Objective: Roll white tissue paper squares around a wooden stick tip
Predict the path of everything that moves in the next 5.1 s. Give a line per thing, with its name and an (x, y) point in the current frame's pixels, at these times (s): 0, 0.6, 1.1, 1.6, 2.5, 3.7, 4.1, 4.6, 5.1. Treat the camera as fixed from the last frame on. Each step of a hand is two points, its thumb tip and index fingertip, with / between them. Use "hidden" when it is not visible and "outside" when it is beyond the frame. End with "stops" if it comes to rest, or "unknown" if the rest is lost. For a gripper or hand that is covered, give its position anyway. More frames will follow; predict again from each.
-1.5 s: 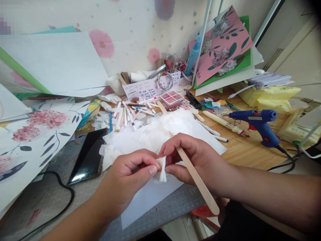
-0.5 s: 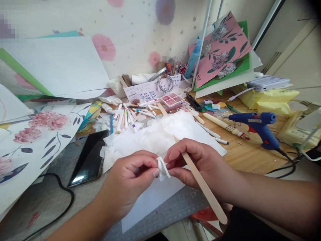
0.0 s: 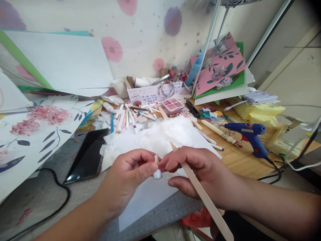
flat wooden craft stick: (202, 192) (199, 180) (201, 184) (199, 182) (197, 184) (192, 193) (222, 165) (219, 163) (213, 154)
small stack of white tissue squares: (157, 168) (165, 167) (166, 172) (165, 171) (161, 167) (159, 168) (158, 164) stops
left hand: (159, 163)/(157, 167) (162, 162)/(163, 169) (173, 186)/(165, 172) (168, 171)/(163, 175) (166, 168)/(166, 172) (164, 166)/(163, 172) (162, 162)/(156, 173) (159, 161)/(159, 168) (159, 161)/(157, 169)
right hand: (170, 184)/(169, 174) (169, 174)/(173, 163) (167, 173)/(173, 166) (166, 170)/(171, 166) (167, 179)/(162, 166) (166, 179)/(159, 169) (182, 159)/(167, 148) (182, 173)/(187, 169) (181, 162)/(187, 164)

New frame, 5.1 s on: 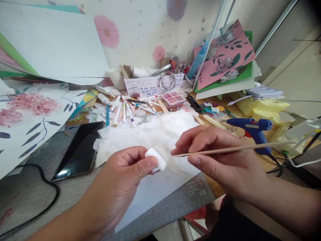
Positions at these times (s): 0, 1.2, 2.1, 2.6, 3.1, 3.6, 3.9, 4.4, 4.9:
flat wooden craft stick: (226, 150) (226, 157) (226, 158) (241, 188) (239, 177) (239, 169) (240, 183) (240, 184) (234, 167)
right hand: (185, 159)/(194, 162) (181, 172)/(191, 174) (182, 172)/(191, 174) (179, 179)/(180, 183) (182, 175)/(184, 181) (182, 172)/(189, 180) (181, 175)/(182, 183) (181, 174)/(179, 182) (181, 170)/(187, 177)

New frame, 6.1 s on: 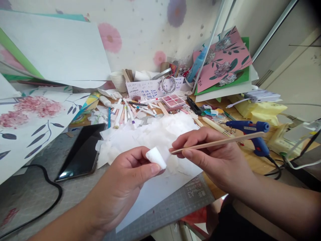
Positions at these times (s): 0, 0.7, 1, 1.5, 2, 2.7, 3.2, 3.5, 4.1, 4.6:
flat wooden craft stick: (217, 143) (214, 128) (232, 122) (221, 146) (223, 146) (224, 146) (223, 151) (224, 155) (219, 153) (220, 160)
single white tissue square: (167, 151) (175, 138) hidden hidden hidden hidden hidden hidden hidden hidden
left hand: (163, 165)/(160, 162) (157, 167)/(159, 153) (159, 158)/(157, 160) (158, 157)/(156, 165) (161, 159)/(158, 163) (161, 161)/(159, 165) (162, 160)/(158, 166) (164, 160)/(160, 167) stops
right hand: (181, 152)/(188, 152) (185, 132)/(190, 134) (195, 124)/(200, 128) (183, 157)/(188, 158) (183, 156)/(189, 158) (183, 157)/(190, 159) (181, 163)/(188, 165) (179, 165)/(184, 170) (179, 168)/(187, 169) (176, 171)/(181, 175)

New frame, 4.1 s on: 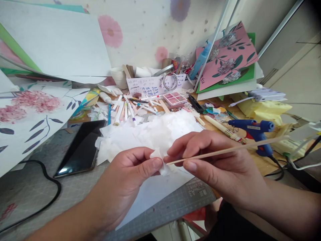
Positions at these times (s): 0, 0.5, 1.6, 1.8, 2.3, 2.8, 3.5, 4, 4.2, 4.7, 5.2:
flat wooden craft stick: (225, 151) (226, 158) (225, 141) (221, 134) (219, 129) (241, 129) (226, 156) (224, 157) (222, 154) (223, 158) (221, 151)
small stack of white tissue squares: (159, 161) (160, 161) (160, 162) (159, 159) (156, 156) (155, 155) (157, 158) stops
single white tissue square: hidden hidden (168, 156) (170, 148) (172, 145) hidden hidden hidden hidden hidden hidden
left hand: (164, 157)/(160, 168) (165, 158)/(162, 167) (167, 164)/(165, 165) (167, 162)/(166, 156) (162, 160)/(163, 148) (160, 156)/(158, 160) (162, 150)/(152, 167) (162, 152)/(153, 167) stops
right hand: (182, 167)/(190, 168) (179, 170)/(184, 174) (181, 154)/(187, 155) (183, 144)/(189, 146) (184, 137)/(189, 139) (193, 134)/(197, 139) (178, 167)/(182, 171) (177, 167)/(180, 172) (177, 164)/(181, 169) (177, 169)/(182, 173) (178, 164)/(183, 165)

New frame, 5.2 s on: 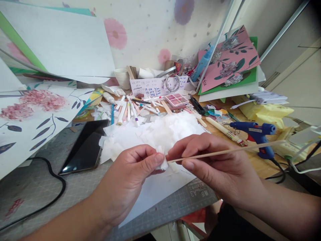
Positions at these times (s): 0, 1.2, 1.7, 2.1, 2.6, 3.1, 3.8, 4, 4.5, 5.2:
flat wooden craft stick: (225, 151) (226, 155) (226, 149) (227, 150) (231, 160) (228, 164) (218, 145) (224, 144) (223, 142) (228, 121)
left hand: (166, 153)/(158, 165) (167, 156)/(161, 166) (168, 156)/(159, 168) (168, 158)/(160, 169) (168, 157)/(162, 169) (170, 160)/(165, 168) (169, 164)/(167, 165) (171, 161)/(168, 162) (171, 164)/(162, 175) (169, 163)/(160, 170)
right hand: (182, 163)/(187, 165) (180, 166)/(185, 170) (183, 164)/(190, 164) (182, 164)/(189, 164) (182, 166)/(184, 174) (180, 168)/(179, 177) (180, 159)/(183, 165) (182, 158)/(187, 163) (183, 154)/(185, 159) (198, 129)/(201, 132)

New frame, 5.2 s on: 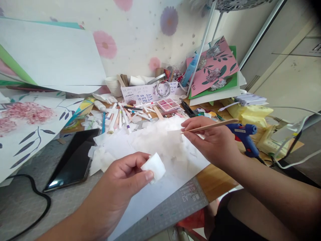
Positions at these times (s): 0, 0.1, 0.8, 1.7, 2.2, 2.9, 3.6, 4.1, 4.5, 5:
flat wooden craft stick: (211, 126) (217, 129) (201, 141) (195, 148) (200, 147) (202, 151) (203, 153) (206, 156) stops
left hand: (157, 170)/(149, 179) (156, 168)/(149, 176) (156, 167)/(151, 174) (157, 169)/(151, 176) (154, 163)/(150, 178) (155, 164)/(151, 175) (156, 166)/(151, 176) (155, 166)/(152, 173) stops
right hand: (185, 134)/(188, 137) (184, 140)/(186, 144) (171, 156)/(175, 157) (170, 177)/(175, 176) (169, 170)/(173, 170) (167, 172)/(172, 174) (167, 174)/(172, 176) (165, 177)/(168, 180) (166, 177)/(169, 180) (165, 174)/(167, 178)

